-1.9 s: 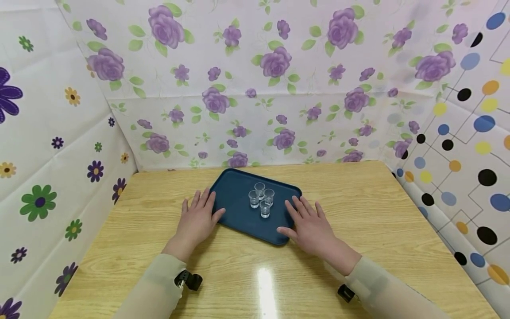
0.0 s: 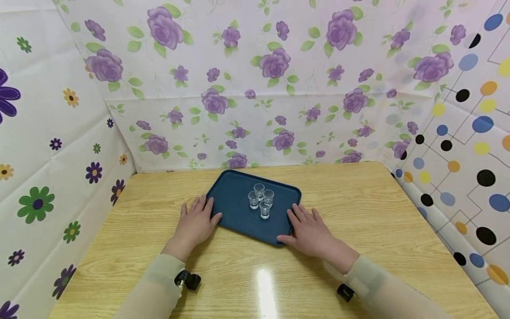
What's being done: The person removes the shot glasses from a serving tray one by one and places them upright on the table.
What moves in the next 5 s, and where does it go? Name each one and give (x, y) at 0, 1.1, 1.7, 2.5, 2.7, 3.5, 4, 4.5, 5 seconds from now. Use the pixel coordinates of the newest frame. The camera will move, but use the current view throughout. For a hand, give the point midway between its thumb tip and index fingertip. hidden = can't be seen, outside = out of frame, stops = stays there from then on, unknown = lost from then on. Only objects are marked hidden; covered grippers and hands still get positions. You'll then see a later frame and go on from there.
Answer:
clear shot glass: (265, 211) (270, 208) (273, 208) (281, 207) stops
clear shot glass: (269, 198) (270, 194) (272, 194) (279, 194) stops
clear shot glass: (253, 200) (257, 200) (259, 201) (266, 202) stops
left hand: (215, 205) (216, 213) (219, 221) unknown
right hand: (280, 222) (286, 215) (290, 213) (297, 210) (297, 209) (286, 203) (281, 203) (278, 202) (277, 205)

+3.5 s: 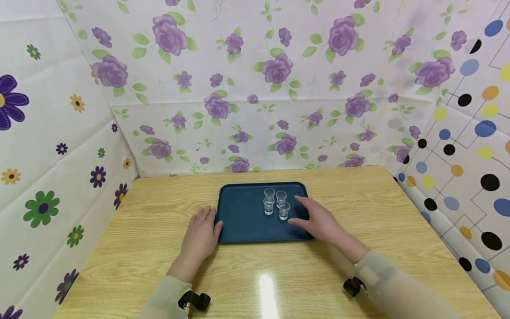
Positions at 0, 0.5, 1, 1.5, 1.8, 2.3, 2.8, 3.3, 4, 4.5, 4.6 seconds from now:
clear shot glass: (284, 212) (284, 212) (284, 212) (284, 211) (283, 212) (284, 212) (289, 209) (311, 201) (328, 195) stops
right hand: (288, 207) (283, 207) (280, 206) (279, 209) (279, 211) (279, 211) (284, 208) (306, 198) (322, 192) stops

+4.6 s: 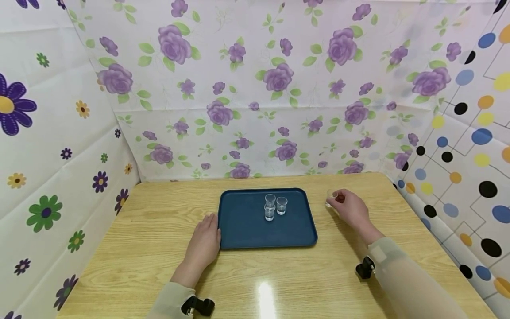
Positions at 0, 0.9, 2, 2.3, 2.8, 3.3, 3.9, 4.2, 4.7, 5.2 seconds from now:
clear shot glass: (282, 206) (282, 206) (282, 206) (282, 207) (282, 207) (282, 207) (293, 204) (303, 204) (321, 205) (339, 206)
right hand: (326, 197) (316, 185) (279, 201) (277, 203) (276, 206) (277, 206) (287, 203) (297, 202) (314, 202) (331, 201)

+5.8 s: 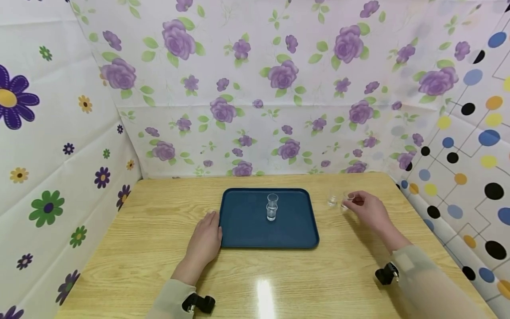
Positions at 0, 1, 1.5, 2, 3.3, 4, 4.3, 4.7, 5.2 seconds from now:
right hand: (340, 198) (337, 197) (340, 189) (327, 188) (286, 196) (275, 202) (272, 203) stops

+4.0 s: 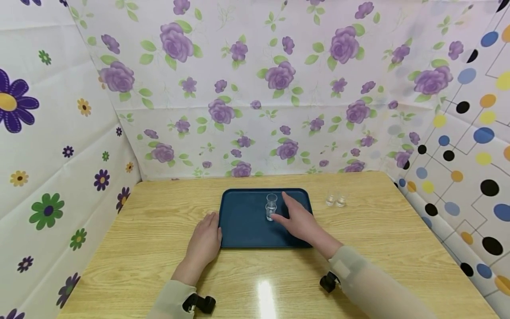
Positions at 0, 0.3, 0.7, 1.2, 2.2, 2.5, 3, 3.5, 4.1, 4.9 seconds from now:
clear shot glass: (271, 211) (271, 211) (271, 211) (271, 211) (283, 209) (291, 206) (307, 204) (324, 205) (334, 209) (336, 210)
right hand: (274, 202) (271, 203) (269, 204) (268, 205) (278, 207) (286, 204) (303, 201) (318, 202) (328, 204) (331, 206)

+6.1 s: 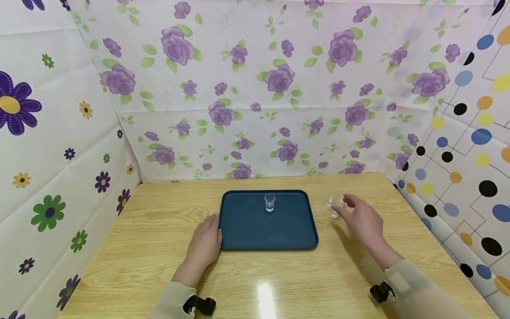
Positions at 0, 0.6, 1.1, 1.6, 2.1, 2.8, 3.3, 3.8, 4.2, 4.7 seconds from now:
clear shot glass: (269, 203) (269, 203) (269, 203) (269, 203) (269, 203) (269, 203) (272, 204) (287, 206) (301, 210) (321, 215)
right hand: (333, 199) (316, 192) (290, 194) (273, 197) (266, 198) (264, 201) (267, 203) (281, 204) (295, 208) (313, 211)

